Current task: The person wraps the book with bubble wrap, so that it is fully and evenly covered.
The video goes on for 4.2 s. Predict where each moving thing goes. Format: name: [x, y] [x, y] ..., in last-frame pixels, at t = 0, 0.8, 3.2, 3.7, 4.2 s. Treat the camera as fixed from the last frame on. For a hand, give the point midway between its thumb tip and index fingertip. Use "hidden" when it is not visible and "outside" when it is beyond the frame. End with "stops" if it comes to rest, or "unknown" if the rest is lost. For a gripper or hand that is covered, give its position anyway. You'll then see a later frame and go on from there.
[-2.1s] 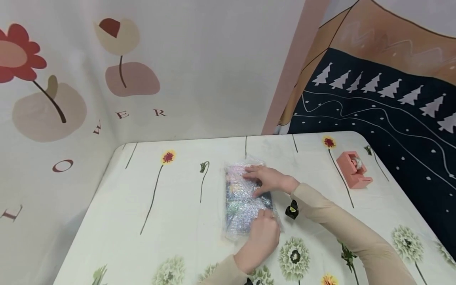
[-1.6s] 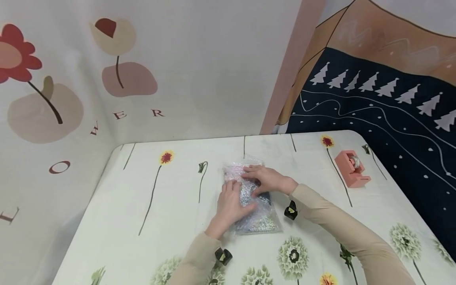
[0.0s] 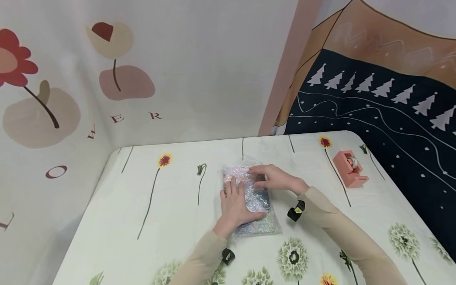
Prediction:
right hand: [245, 180] [303, 163] unknown

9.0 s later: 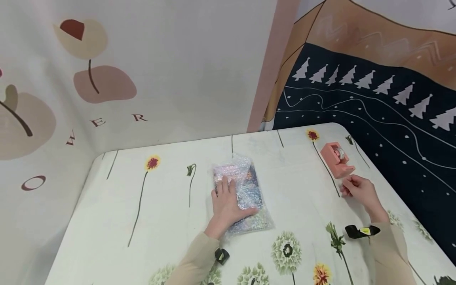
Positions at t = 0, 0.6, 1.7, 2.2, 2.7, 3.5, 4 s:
strip of clear tape: [343, 181] [325, 172] [255, 179] [243, 184] [243, 188] stops
right hand: [338, 182] [318, 172] [249, 182] [238, 188] [238, 192] [240, 197] [239, 198]

